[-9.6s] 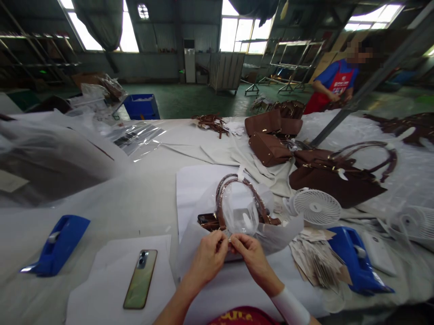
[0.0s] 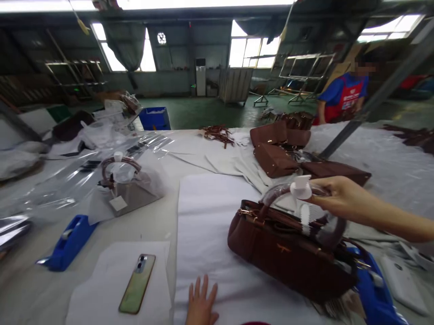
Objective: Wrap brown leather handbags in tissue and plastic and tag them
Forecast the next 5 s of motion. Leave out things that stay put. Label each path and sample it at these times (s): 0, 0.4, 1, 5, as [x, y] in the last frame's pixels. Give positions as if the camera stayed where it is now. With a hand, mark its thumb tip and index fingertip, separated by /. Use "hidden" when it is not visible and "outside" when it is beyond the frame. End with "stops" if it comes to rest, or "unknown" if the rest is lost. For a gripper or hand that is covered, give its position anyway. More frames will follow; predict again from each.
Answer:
brown leather handbag: [288, 251] [240, 219] stops
white tissue sheet: [217, 248] [217, 248] [217, 248] [223, 198]
left hand: [218, 315]/[217, 285] [217, 315]/[215, 284] [239, 229]/[235, 211] [235, 225]/[232, 215]
right hand: [299, 194]/[303, 201] [258, 191]/[265, 195] [231, 182]/[233, 181] [228, 188]/[229, 189]

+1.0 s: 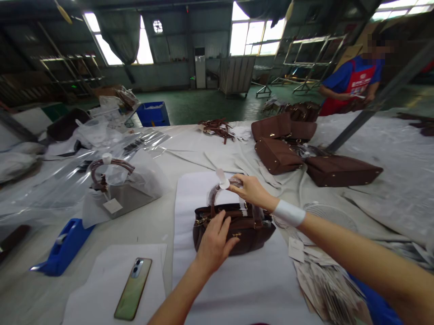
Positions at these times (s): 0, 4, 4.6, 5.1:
white tissue sheet: [231, 266] [220, 198] [243, 212] [242, 223]
left hand: [234, 237]/[230, 217] [232, 228]/[230, 216] [233, 238]/[234, 226] [237, 235]/[238, 228]
right hand: [226, 185]/[229, 183] [226, 188]/[227, 189] [238, 197]/[243, 203] [230, 189]/[227, 189]

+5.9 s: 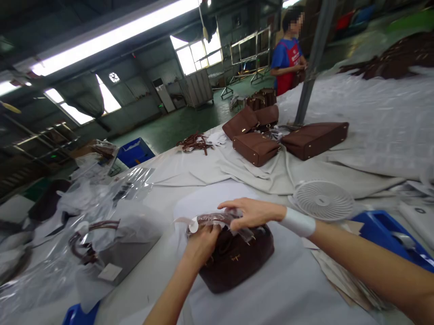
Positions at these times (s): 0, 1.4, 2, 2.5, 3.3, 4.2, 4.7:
brown leather handbag: [235, 255] [233, 275] [228, 265] [219, 278] [235, 270] [230, 269] [225, 270]
white tissue sheet: [234, 262] [236, 292] [247, 311] outside outside [243, 319] [234, 317]
left hand: [213, 231]/[218, 227] [219, 280]/[225, 272] [210, 266]/[215, 265] [207, 278]/[213, 272] [215, 274]/[217, 273] [224, 279]/[222, 265] [230, 281]/[223, 257]
right hand: [228, 226]/[218, 211] [244, 268]/[243, 270] outside outside outside [251, 275]/[252, 272] [250, 291]/[241, 286]

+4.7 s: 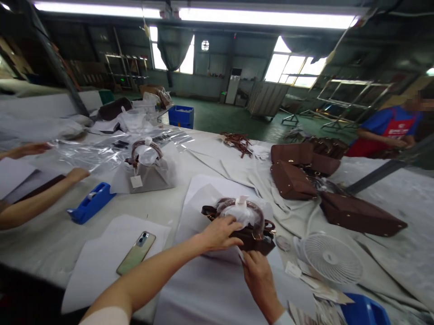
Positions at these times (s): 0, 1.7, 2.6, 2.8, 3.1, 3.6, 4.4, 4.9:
brown leather handbag: [239, 232] [236, 237] [237, 236] [236, 238] [236, 238] [238, 241] [237, 233] [237, 233]
white tissue sheet: [227, 260] [234, 270] [232, 263] [232, 269] [231, 271] [235, 273] [233, 252] [226, 245]
left hand: [240, 239]/[241, 225] [238, 231]/[236, 232] [239, 235]/[238, 234] [239, 233]/[238, 233] [236, 233]/[240, 233] [237, 237]/[242, 237] [211, 252]/[221, 245] [240, 252]/[247, 241]
right hand: [246, 256]/[239, 250] [256, 300]/[244, 295] [248, 272]/[242, 274] [249, 291]/[243, 295] [258, 313]/[248, 314] [263, 304]/[252, 302] [249, 233]/[247, 231] [258, 228]/[258, 228]

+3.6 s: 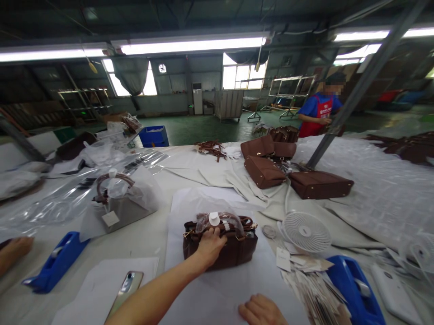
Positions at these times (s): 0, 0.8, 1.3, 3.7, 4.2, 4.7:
brown leather handbag: [220, 246] [215, 238] [215, 238] hidden hidden [218, 234]
white tissue sheet: [220, 280] [214, 259] [206, 255] [208, 213] [204, 204] [209, 228]
left hand: [218, 242]/[223, 241] [195, 267]/[204, 256] [219, 257]/[224, 243] unknown
right hand: [245, 301]/[238, 303] [224, 235]/[223, 234] [232, 227]/[233, 226] [212, 190]/[212, 192] [209, 183]/[211, 185] [217, 203]/[217, 208]

